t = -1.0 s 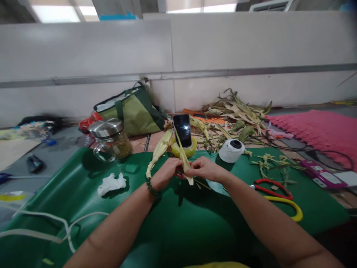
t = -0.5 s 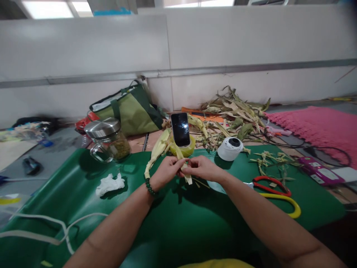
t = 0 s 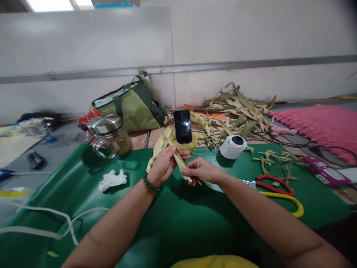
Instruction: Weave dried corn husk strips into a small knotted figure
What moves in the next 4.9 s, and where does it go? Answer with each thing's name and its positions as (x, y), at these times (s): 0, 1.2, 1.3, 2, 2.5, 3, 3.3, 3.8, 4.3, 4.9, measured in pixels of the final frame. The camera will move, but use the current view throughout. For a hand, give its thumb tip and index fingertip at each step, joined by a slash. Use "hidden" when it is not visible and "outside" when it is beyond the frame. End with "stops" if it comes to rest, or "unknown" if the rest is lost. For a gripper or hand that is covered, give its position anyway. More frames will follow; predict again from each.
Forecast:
pale yellow corn husk strip: (180, 161) (173, 163) (173, 162) (173, 157) (171, 157) (157, 146) (157, 143) (161, 143) (163, 145) (167, 145)
left hand: (179, 146)/(180, 150) (158, 138)/(162, 143) (153, 136)/(161, 142) (173, 143)/(175, 151) (175, 143)/(176, 150) (163, 140)/(171, 148) (165, 139)/(172, 147) (173, 140)/(175, 151) (178, 142)/(177, 153) (183, 146)/(179, 154)
right hand: (178, 173)/(188, 179) (181, 179)/(192, 183) (182, 178)/(193, 183) (181, 170)/(186, 179) (179, 176)/(185, 179) (180, 173)/(182, 177) (232, 115)/(231, 117) (233, 122)/(235, 125) (242, 102)/(241, 104) (245, 107)/(250, 111)

